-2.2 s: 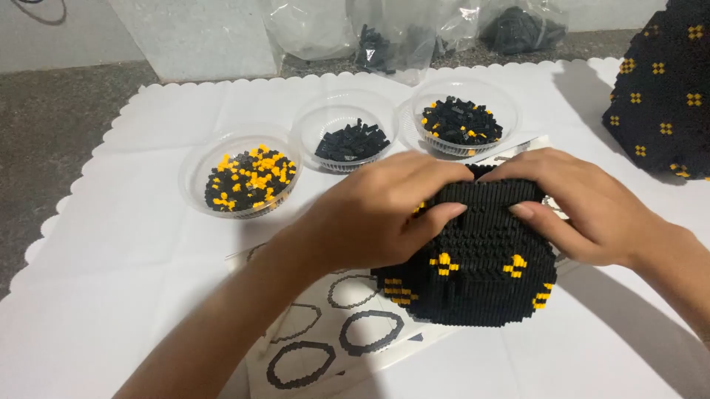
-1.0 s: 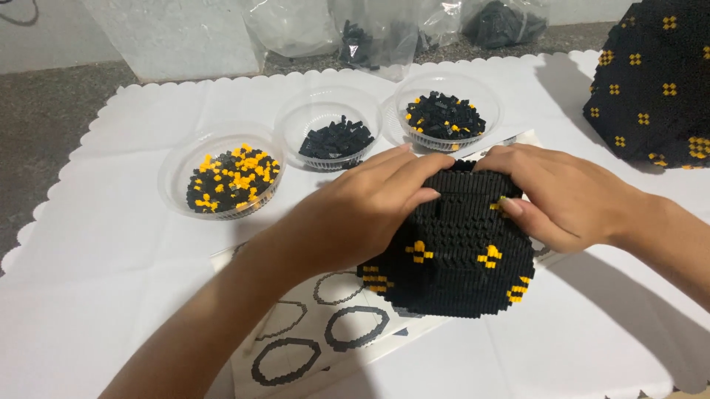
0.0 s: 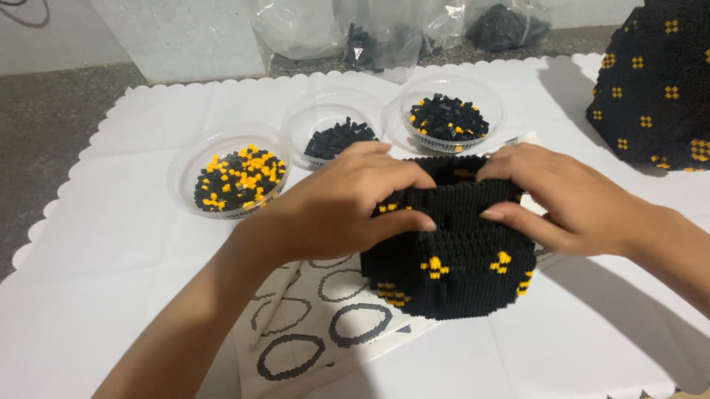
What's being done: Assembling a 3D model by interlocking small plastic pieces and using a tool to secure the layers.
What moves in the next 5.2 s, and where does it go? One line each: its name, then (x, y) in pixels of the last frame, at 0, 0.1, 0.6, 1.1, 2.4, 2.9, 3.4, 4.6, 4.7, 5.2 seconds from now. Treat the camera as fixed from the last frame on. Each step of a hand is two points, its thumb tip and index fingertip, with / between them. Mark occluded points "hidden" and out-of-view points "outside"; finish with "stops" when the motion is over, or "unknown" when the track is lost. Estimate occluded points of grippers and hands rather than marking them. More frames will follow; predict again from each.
black and yellow hollow brick model: (449, 236) (441, 217) (426, 218) (430, 217) (438, 219) (437, 220) (434, 215) (433, 208) (436, 210) (424, 215)
small white plastic hammer: (275, 303) (275, 303) (290, 277) (297, 265) (428, 201) (417, 207) (358, 201) (299, 272) stops
left hand: (429, 225)/(428, 201) (432, 230)/(432, 197) (325, 273)/(319, 262) (253, 312)/(278, 278) (378, 249)/(414, 192) (366, 260)/(410, 188) (317, 243)/(351, 203) (431, 203)/(467, 152) (430, 209)/(468, 149) (447, 199)/(459, 173)
right hand: (494, 214)/(479, 187) (492, 218)/(484, 192) (485, 232)/(464, 213) (468, 246)/(451, 182) (462, 244)/(457, 198) (462, 246)/(458, 202) (482, 226)/(469, 201) (466, 189)/(467, 150) (470, 195)/(469, 157) (465, 210)/(475, 176)

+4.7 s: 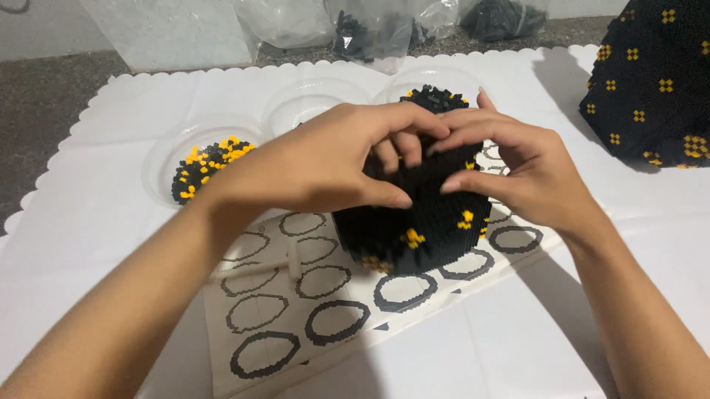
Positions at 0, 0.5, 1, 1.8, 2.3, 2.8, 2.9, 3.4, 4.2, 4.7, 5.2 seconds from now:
black and yellow hollow brick model: (413, 205) (402, 210) (405, 215) (406, 193) (389, 173) (403, 196) (403, 199) (409, 207) (404, 208) (403, 206) (402, 176)
left hand: (404, 203)/(446, 141) (424, 194)/(439, 166) (432, 194)/(429, 173) (398, 145)/(409, 136) (365, 136)/(367, 120) (371, 146)/(373, 130) (372, 148)/(374, 133) (376, 160)/(387, 138) (372, 173)/(376, 140) (370, 167)/(373, 147) (395, 210)/(400, 202)
right hand: (449, 189)/(447, 150) (444, 205)/(454, 169) (443, 207)/(459, 178) (432, 178)/(447, 145) (434, 136)/(435, 107) (457, 141)/(458, 118) (454, 145)/(451, 120) (439, 159)/(431, 141) (454, 171)/(434, 130) (443, 236)/(439, 136) (443, 214)/(449, 123)

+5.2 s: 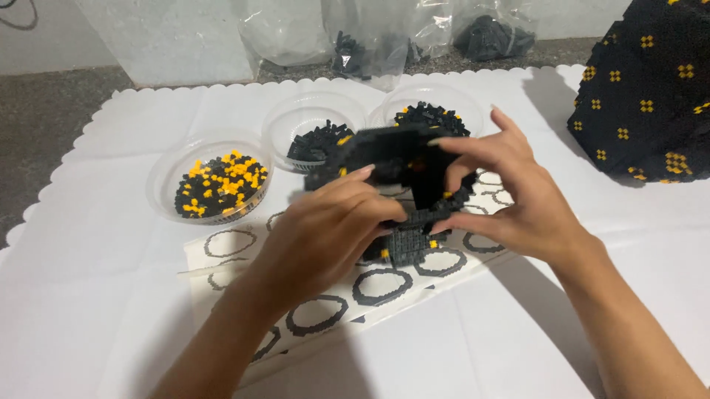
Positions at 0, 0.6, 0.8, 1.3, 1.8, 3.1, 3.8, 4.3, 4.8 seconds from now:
black and yellow hollow brick model: (399, 194) (397, 203) (393, 205) (391, 196) (382, 201) (321, 214) (397, 219) stops
white instruction sheet with ring diagrams: (372, 277) (372, 277) (372, 277) (372, 277) (372, 277) (396, 248) (426, 290) stops
left hand: (392, 227)/(397, 219) (379, 238)/(383, 239) (381, 244)/(387, 243) (372, 218)/(378, 208) (370, 216)/(379, 196) (306, 231)/(296, 218) (383, 226)/(368, 219) (378, 187)/(374, 169) (356, 185)/(366, 165)
right hand: (439, 230)/(443, 145) (442, 245)/(429, 187) (444, 245)/(426, 196) (435, 220)/(435, 171) (422, 212)/(422, 185) (453, 254)/(434, 180) (477, 156)/(451, 134) (435, 182)/(431, 147) (435, 176)/(427, 150)

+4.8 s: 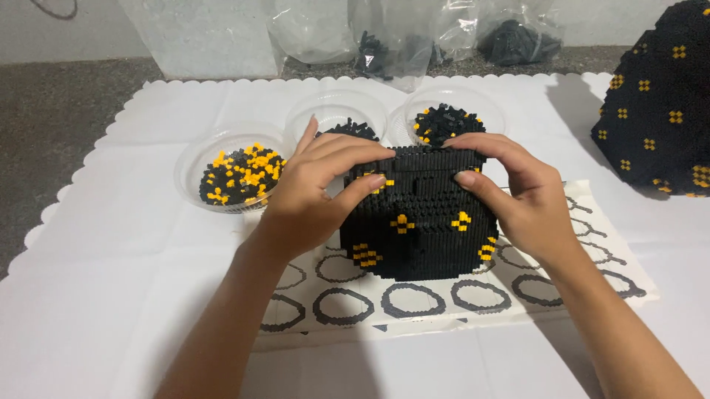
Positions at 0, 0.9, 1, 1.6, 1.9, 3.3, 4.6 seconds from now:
black and yellow hollow brick model: (419, 213) (415, 212) (416, 217) (425, 234) (425, 235) (424, 235) (417, 231)
left hand: (382, 180)/(392, 161) (443, 163)/(449, 142) (449, 164)/(459, 143) (449, 215)/(460, 200) (468, 216)/(466, 209) (433, 254)/(431, 246) (375, 250)/(348, 166)
right hand: (461, 175)/(454, 149) (457, 175)/(448, 143) (458, 180)/(449, 150) (482, 204)/(473, 179) (488, 207)/(479, 186) (482, 239)/(470, 212) (452, 240)/(468, 178)

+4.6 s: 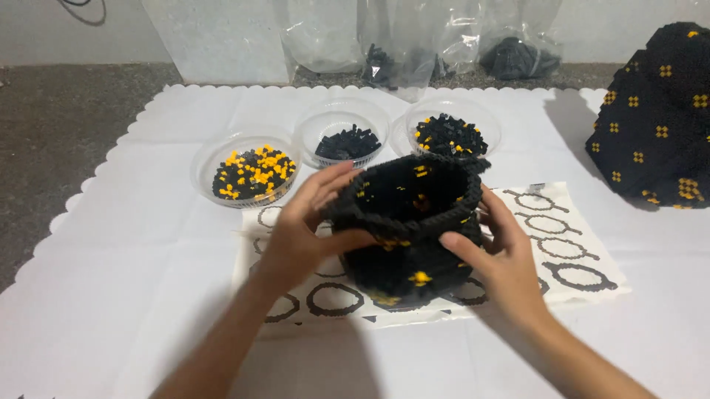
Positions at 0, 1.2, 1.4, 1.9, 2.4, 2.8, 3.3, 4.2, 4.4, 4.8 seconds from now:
black and yellow hollow brick model: (410, 227) (390, 230) (391, 229) (392, 226) (402, 228) (442, 237) (450, 271) (430, 211) (411, 195) (400, 207)
left hand: (371, 242)/(350, 166) (341, 190)/(344, 196) (340, 190)/(331, 205) (339, 186)/(340, 185) (354, 205)/(345, 179) (459, 361)/(445, 310) unknown
right hand: (443, 236)/(461, 181) (438, 221)/(498, 148) (430, 212)/(428, 148) (430, 193)/(431, 137) (479, 190)/(473, 168) (474, 215)/(449, 184) (484, 149)/(423, 189) (497, 120)/(458, 179) (497, 163)/(462, 159) (456, 219)/(473, 187)

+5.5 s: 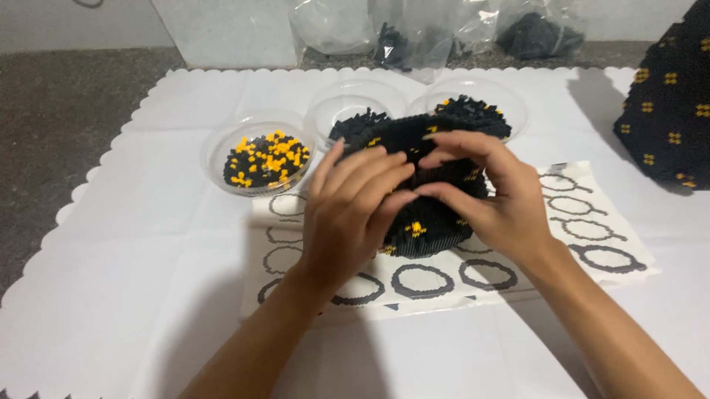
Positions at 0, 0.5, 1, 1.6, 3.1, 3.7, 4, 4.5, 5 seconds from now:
black and yellow hollow brick model: (413, 186) (407, 177) (415, 166) (410, 166) (413, 177) stops
left hand: (412, 191)/(414, 168) (385, 156)/(388, 143) (399, 141)/(392, 120) (401, 169)/(392, 121) (417, 191)/(408, 170) (420, 185)/(409, 179) (421, 187)/(410, 186) (420, 188)/(418, 171) (422, 189)/(419, 170)
right hand: (426, 188)/(440, 138) (422, 160)/(424, 142) (454, 134)/(455, 107) (435, 223)/(449, 93) (425, 254)/(457, 149) (439, 189)/(427, 165) (440, 188)/(435, 168) (439, 187)/(431, 167) (441, 193)/(434, 160)

